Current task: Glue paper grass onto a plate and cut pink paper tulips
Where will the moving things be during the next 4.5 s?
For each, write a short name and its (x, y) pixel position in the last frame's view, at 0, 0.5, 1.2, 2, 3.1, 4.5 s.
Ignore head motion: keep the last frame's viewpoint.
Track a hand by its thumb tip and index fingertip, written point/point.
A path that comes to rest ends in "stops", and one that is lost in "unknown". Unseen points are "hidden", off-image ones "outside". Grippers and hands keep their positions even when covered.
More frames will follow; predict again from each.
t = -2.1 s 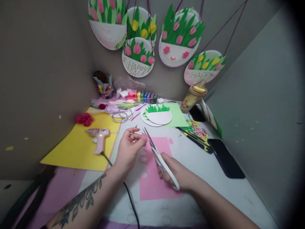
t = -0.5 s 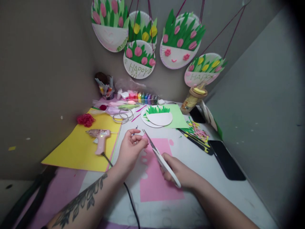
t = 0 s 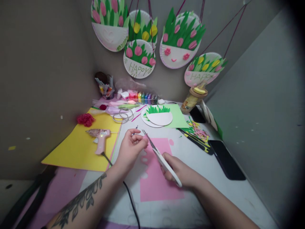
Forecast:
white scissors: (160, 157) (161, 157) (162, 157) (162, 157) (172, 150) (163, 159)
left hand: (148, 138)/(139, 133) (149, 139)/(140, 133) (149, 139)/(140, 133) (146, 138)/(137, 132) (153, 140)/(147, 140) (150, 140)/(143, 136)
right hand: (169, 178)/(165, 168) (168, 178)/(165, 168) (170, 178)/(168, 167) (172, 177)/(169, 169) (174, 164)/(173, 159) (167, 177)/(164, 170)

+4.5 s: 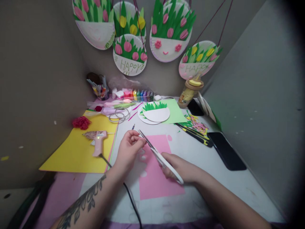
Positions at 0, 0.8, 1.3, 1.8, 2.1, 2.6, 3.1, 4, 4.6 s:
white scissors: (160, 156) (164, 149) (178, 133) (182, 134) stops
small folded pink paper cutout: (144, 140) (144, 139) (146, 140) (157, 149) (160, 152) (163, 149) stops
left hand: (146, 139)/(138, 135) (146, 138)/(141, 137) (147, 140)/(145, 138) (155, 149)/(151, 142) (159, 152)/(154, 147) (160, 152)/(159, 149) (159, 152)/(159, 152) (161, 151)/(160, 151) (162, 152)/(160, 154)
right hand: (165, 174)/(162, 168) (166, 161)/(168, 157) (185, 138)/(185, 133) (166, 151)/(161, 150) (165, 152)/(161, 152) (166, 148)/(166, 149) (165, 151)/(165, 151) (164, 149)/(166, 150) (164, 151)/(167, 153)

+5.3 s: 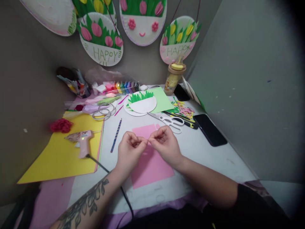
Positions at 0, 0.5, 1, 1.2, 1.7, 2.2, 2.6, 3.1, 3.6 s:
left hand: (147, 141)/(136, 141) (145, 140)/(135, 140) (147, 142)/(144, 140) (147, 143)/(147, 147) (145, 142)/(145, 146) (146, 143)/(147, 145) (143, 142)/(143, 146) (140, 146)/(146, 144) (141, 144)/(144, 146)
right hand: (150, 140)/(157, 137) (148, 140)/(150, 140) (152, 138)/(153, 140) (149, 142)/(150, 143) (150, 140)/(150, 141) (150, 141)/(152, 144) (153, 138)/(154, 141) (154, 142)/(151, 142) (153, 140)/(152, 143)

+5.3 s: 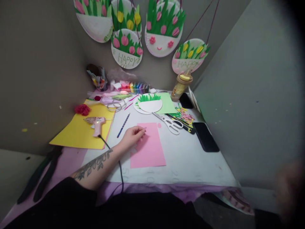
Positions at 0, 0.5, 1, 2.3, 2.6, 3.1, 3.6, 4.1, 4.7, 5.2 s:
small folded pink paper cutout: (144, 130) (144, 129) (146, 130) (138, 127) (134, 123) (135, 125) (135, 121) (136, 120) (137, 118) (137, 118)
small pink paper oval: (159, 125) (159, 125) (159, 125) (136, 116) (134, 117) (134, 118) (135, 118) stops
left hand: (147, 130)/(145, 133) (146, 130)/(144, 133) (146, 132)/(146, 133) (139, 125)/(140, 130) (134, 120)/(136, 126) (135, 127)/(137, 130) (132, 128)/(136, 120) stops

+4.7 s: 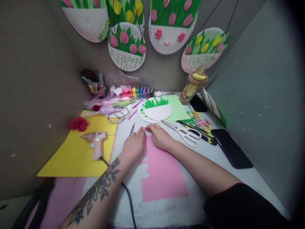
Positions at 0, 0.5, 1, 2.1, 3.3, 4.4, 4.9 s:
left hand: (140, 143)/(144, 131) (138, 143)/(144, 130) (139, 143)/(145, 131) (139, 143)/(145, 131) (137, 141)/(138, 127) (138, 141)/(139, 139) (136, 140)/(137, 138)

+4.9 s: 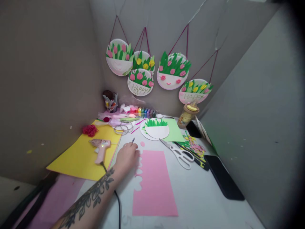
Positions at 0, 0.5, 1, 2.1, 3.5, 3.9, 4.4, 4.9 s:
pink paper sheet: (154, 181) (154, 181) (156, 179) (146, 162) stops
blue pencil: (133, 140) (135, 142) (167, 180) (168, 159) (186, 180) (185, 178) (190, 172) (181, 168)
left hand: (137, 150)/(137, 150) (133, 147)/(134, 145) (144, 182)/(145, 179) (132, 151)/(130, 143) (152, 167)/(160, 173) (154, 170)/(160, 172) (151, 172)/(157, 167) (149, 169)/(153, 168)

